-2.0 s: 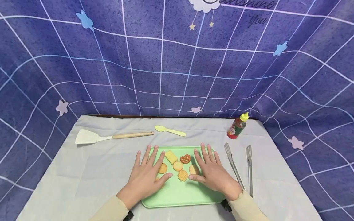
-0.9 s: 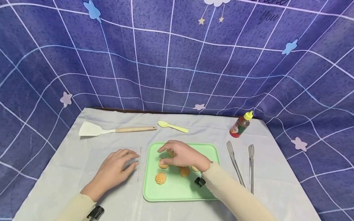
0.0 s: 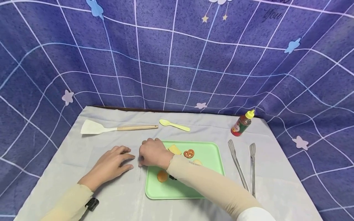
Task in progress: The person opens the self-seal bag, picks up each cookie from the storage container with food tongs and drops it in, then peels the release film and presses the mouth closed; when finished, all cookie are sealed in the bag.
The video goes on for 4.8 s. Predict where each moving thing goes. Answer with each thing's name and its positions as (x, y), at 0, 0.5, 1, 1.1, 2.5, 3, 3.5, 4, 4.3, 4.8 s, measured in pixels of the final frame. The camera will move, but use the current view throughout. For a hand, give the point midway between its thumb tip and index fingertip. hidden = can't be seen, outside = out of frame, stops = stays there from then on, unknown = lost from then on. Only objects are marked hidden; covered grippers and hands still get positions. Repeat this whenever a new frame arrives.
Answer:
clear self-seal bag: (114, 163) (115, 161) (115, 161) (115, 161) (122, 159) stops
metal food tongs: (246, 167) (246, 167) (246, 167) (246, 167) (246, 169) (241, 166) (242, 166) (241, 161) (238, 154) (211, 158)
right hand: (137, 163) (137, 165) (137, 165) (138, 165) (242, 165) (241, 166) (240, 167) (241, 163) (238, 158) (213, 160)

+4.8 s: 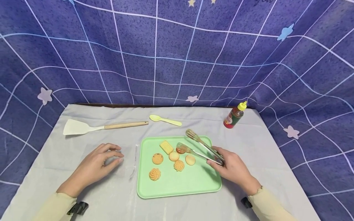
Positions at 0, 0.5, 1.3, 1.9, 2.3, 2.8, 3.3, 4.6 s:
metal food tongs: (204, 153) (190, 154) (187, 153) (188, 154) (187, 153) (185, 154) (183, 153) (150, 157)
rectangular yellow biscuit: (166, 147) (166, 147) (166, 146) (166, 146) (165, 147) (164, 148) (162, 148) (127, 157)
right hand: (206, 155) (192, 158) (189, 155) (189, 157) (189, 156) (188, 156) (186, 157) (156, 158)

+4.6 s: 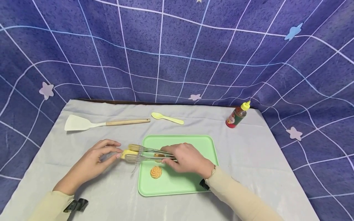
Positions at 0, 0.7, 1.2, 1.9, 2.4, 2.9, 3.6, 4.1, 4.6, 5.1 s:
metal food tongs: (152, 155) (146, 157) (141, 158) (142, 158) (166, 155) (203, 156) (208, 154) (206, 152) (207, 150) (208, 149)
rectangular yellow biscuit: (129, 155) (123, 160) (121, 160) (122, 164) stops
right hand: (157, 156) (152, 159) (149, 159) (149, 159) (170, 156) (206, 159) (211, 156) (209, 155) (209, 153) (210, 152)

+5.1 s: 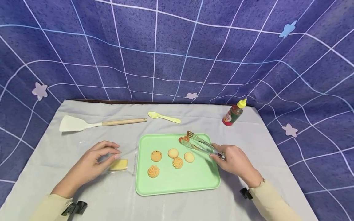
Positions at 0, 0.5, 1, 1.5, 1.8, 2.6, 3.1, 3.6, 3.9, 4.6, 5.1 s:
metal food tongs: (205, 147) (205, 150) (204, 148) (205, 148) (203, 147) (203, 147) (201, 146) (199, 145) (188, 147) (149, 158) (141, 159)
brown pretzel cookie: (184, 140) (183, 141) (183, 141) (182, 141) (182, 140) (182, 140) (181, 140) (178, 141) (165, 145) (126, 161) (117, 163)
right hand: (207, 150) (209, 153) (208, 151) (208, 151) (206, 150) (205, 149) (204, 149) (202, 149) (191, 151) (155, 159) (147, 160)

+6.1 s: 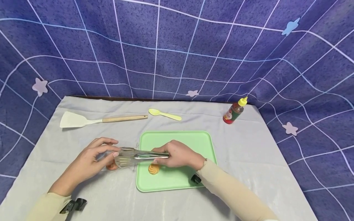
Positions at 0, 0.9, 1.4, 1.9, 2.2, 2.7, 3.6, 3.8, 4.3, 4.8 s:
metal food tongs: (143, 156) (203, 150) (211, 155) (217, 147) (215, 145) (210, 148) (209, 148) (208, 147) (207, 147) (188, 151)
plain round pale cookie: (190, 155) (190, 155) (190, 154) (189, 148) (188, 145) (187, 146) (187, 145) (186, 145) (184, 146) (165, 152)
right hand: (149, 157) (207, 153) (214, 157) (219, 151) (218, 149) (213, 151) (212, 151) (212, 151) (210, 151) (193, 153)

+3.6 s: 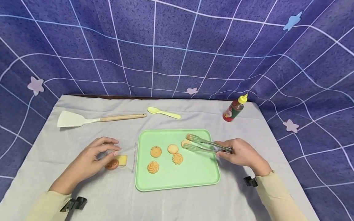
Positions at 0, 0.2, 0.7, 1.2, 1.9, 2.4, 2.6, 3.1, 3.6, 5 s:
metal food tongs: (209, 146) (208, 146) (206, 146) (188, 150) (154, 153) (143, 154) (141, 155) (139, 154) (166, 152) (210, 155)
plain round pale cookie: (186, 144) (186, 143) (183, 145) (164, 151) (131, 156) (121, 157) (117, 158) stops
right hand: (212, 149) (212, 149) (210, 150) (192, 152) (161, 154) (150, 156) (146, 156) (144, 157) (170, 154) (213, 159)

